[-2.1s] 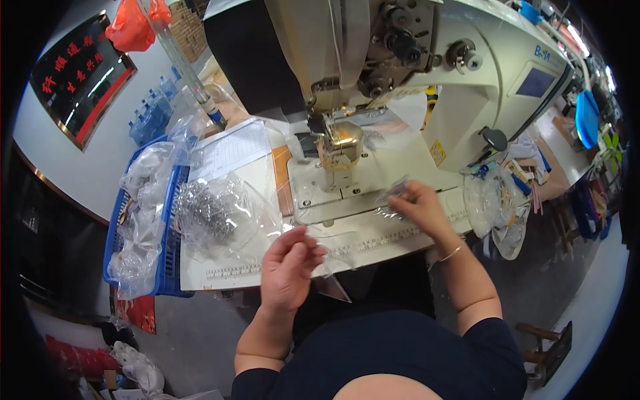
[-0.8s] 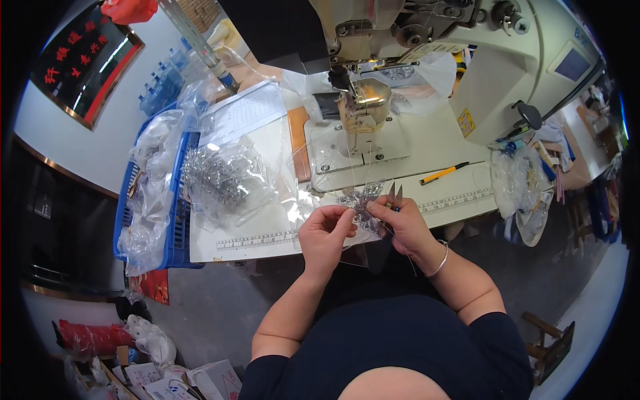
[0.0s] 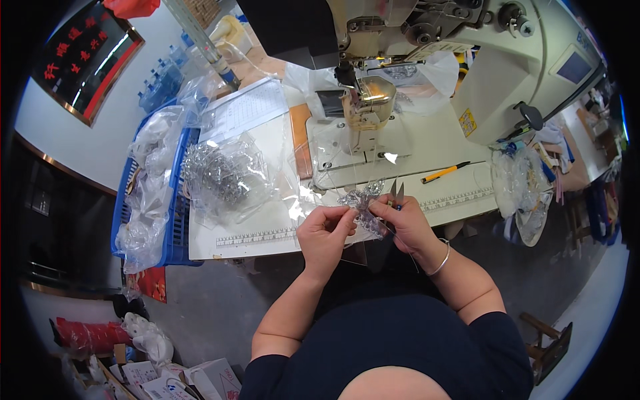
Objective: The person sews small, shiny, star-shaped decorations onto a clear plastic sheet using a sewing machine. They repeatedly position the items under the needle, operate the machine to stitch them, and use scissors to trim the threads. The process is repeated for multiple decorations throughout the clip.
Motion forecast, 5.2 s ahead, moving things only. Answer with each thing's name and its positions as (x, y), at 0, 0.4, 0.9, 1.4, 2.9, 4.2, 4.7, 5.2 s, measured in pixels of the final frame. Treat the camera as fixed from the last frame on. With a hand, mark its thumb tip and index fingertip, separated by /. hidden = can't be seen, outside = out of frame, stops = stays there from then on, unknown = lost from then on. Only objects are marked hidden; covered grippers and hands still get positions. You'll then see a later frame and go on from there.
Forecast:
shiny silver star-shaped decoration: (365, 207) (365, 206) (366, 205) (365, 206) (361, 206) (375, 185) (356, 111) (360, 107)
clear plastic sheet piece: (365, 243) (365, 242) (366, 241) (365, 242) (365, 235) (354, 219) (334, 144) (333, 136)
small thread scissors: (397, 197) (396, 197) (396, 197) (394, 195) (392, 195) (419, 175) (398, 107) (397, 105)
right hand: (373, 204)/(373, 209) (372, 203)/(372, 208) (371, 204)/(372, 208) (371, 204)/(372, 208) (365, 204)/(366, 206) (394, 174)/(403, 171) (374, 100)/(386, 108) (384, 104)/(389, 100)

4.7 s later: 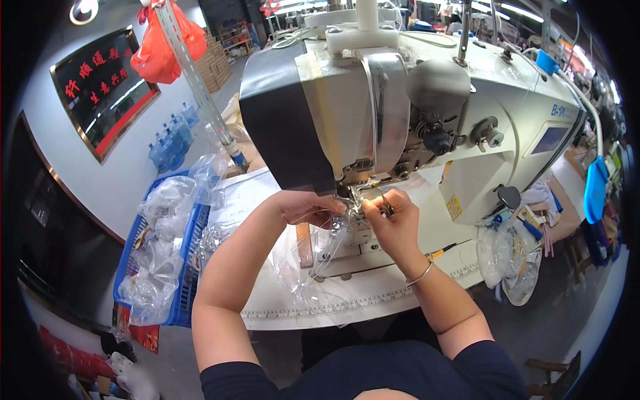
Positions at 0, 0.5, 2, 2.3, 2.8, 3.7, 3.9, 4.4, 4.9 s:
shiny silver star-shaped decoration: (351, 214) (355, 211) (359, 283) (353, 292) (365, 293) (366, 295) (366, 298) (362, 273) (347, 283)
clear plastic sheet piece: (332, 243) (331, 237) (354, 304) (347, 310) (350, 299) (352, 302) (356, 306) (355, 292) (354, 307)
small thread scissors: (387, 209) (386, 208) (382, 285) (366, 288) (396, 316) (373, 300) (397, 297) (401, 263) (384, 289)
left hand: (343, 206)/(343, 207) (340, 193)/(342, 186) (348, 290)/(351, 275) (344, 300)/(345, 283) (347, 313)/(357, 310) (347, 314)/(355, 309) (344, 314)/(354, 302) (286, 254)/(310, 247) (347, 289)/(343, 274)
right hand: (367, 204)/(377, 210) (375, 207)/(379, 204) (388, 287)/(393, 267) (371, 293)/(372, 283) (403, 319)/(405, 312) (386, 304)/(381, 296) (384, 308)/(387, 291) (381, 274)/(379, 272) (366, 294)/(365, 286)

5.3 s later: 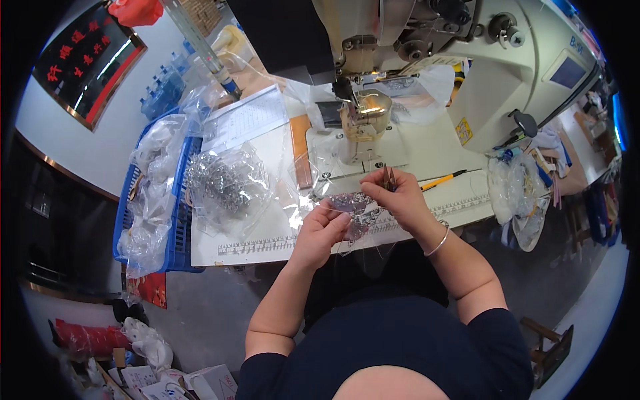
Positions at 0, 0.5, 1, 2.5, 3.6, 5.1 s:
shiny silver star-shaped decoration: (355, 211) (357, 213) (358, 211) (358, 215) (357, 217) (331, 198)
clear plastic sheet piece: (365, 237) (368, 238) (368, 235) (366, 239) (367, 239) (332, 213)
small thread scissors: (389, 180) (391, 182) (394, 185) (389, 191) (389, 192) (350, 257)
left hand: (346, 214)/(352, 201) (349, 214)/(352, 196) (349, 216)/(353, 203) (357, 214)/(352, 197) (338, 206)/(345, 199) (317, 221)/(323, 185)
right hand: (366, 188)/(365, 186) (367, 190)/(367, 187) (369, 191)/(371, 188) (367, 195)/(369, 191) (367, 201)/(368, 197) (346, 237)/(333, 216)

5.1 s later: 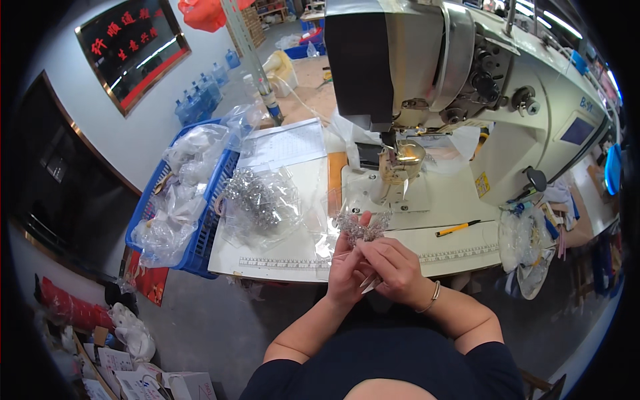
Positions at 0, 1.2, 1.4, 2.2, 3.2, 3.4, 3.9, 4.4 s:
shiny silver star-shaped decoration: (361, 229) (368, 247) (368, 248) (376, 256) (389, 245) (406, 238) (398, 170) (395, 164)
clear plastic sheet piece: (360, 243) (365, 257) (356, 239) (377, 272) (378, 257) (381, 255) (376, 189) (371, 181)
small thread scissors: (371, 283) (411, 246) (456, 228) (401, 242) (429, 238) (442, 224) (439, 159) (428, 159)
left hand: (347, 247)/(355, 218) (359, 251)/(353, 229) (359, 250)/(356, 226) (372, 258)/(371, 251) (388, 270)/(391, 220) (405, 251)/(417, 208) (385, 168)/(386, 153) (384, 155)/(393, 127)
right hand: (369, 266)/(363, 244) (399, 239)/(393, 235) (438, 217)/(448, 206) (381, 246)/(383, 244) (403, 239)/(404, 241) (417, 229)/(422, 231) (410, 159)/(415, 166) (407, 152)/(413, 159)

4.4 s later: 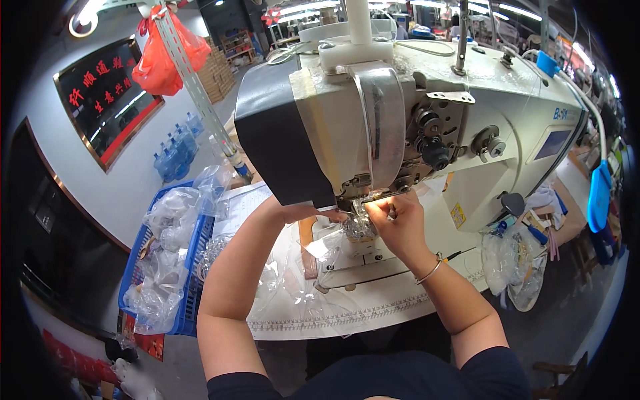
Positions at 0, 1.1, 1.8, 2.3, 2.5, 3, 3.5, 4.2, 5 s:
shiny silver star-shaped decoration: (358, 224) (356, 226) (358, 248) (364, 288) (367, 289) (360, 241) (358, 224) stops
clear plastic sheet piece: (336, 245) (337, 245) (338, 266) (349, 311) (352, 311) (343, 261) (339, 245) stops
small thread scissors: (392, 211) (387, 212) (397, 254) (402, 292) (404, 290) (396, 239) (390, 217) (388, 214) (386, 206)
left hand: (344, 219)/(351, 187) (341, 206)/(345, 174) (342, 253)/(338, 230) (356, 305)/(368, 264) (360, 306)/(372, 271) (352, 247)/(348, 242) (348, 229)/(347, 221) (349, 225)/(350, 194) (359, 222)/(344, 214)
right hand: (370, 208)/(377, 213) (372, 209)/(377, 212) (376, 240)/(382, 241) (379, 280)/(383, 281) (382, 280)/(386, 281) (375, 228)/(383, 233) (374, 212)/(379, 214) stops

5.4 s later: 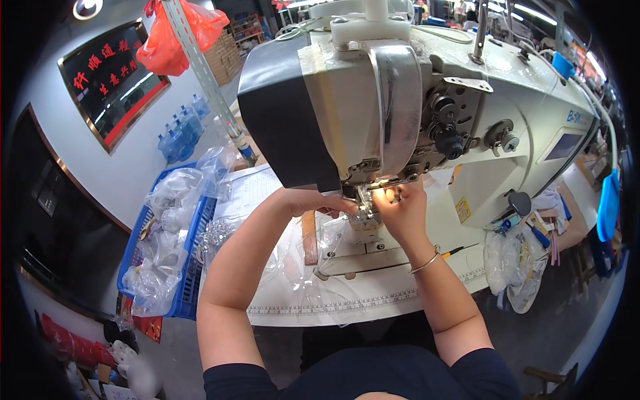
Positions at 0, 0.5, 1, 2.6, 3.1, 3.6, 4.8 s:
shiny silver star-shaped decoration: (364, 213) (362, 282) (347, 303) (356, 317) stops
clear plastic sheet piece: (340, 233) (356, 291) (343, 323) (348, 334) stops
small thread scissors: (394, 195) (405, 274) (387, 299) (359, 305) (359, 304) (359, 303) (363, 307)
left hand: (357, 214)/(351, 201) (361, 289)/(358, 267) (348, 309)/(351, 294) (351, 316)/(359, 308) stops
right hand: (378, 195)/(384, 200) (388, 266)/(374, 269) (369, 307)/(368, 286) (372, 308)/(368, 300) (374, 309)/(370, 300) (374, 308)/(371, 299) (378, 308)/(376, 300)

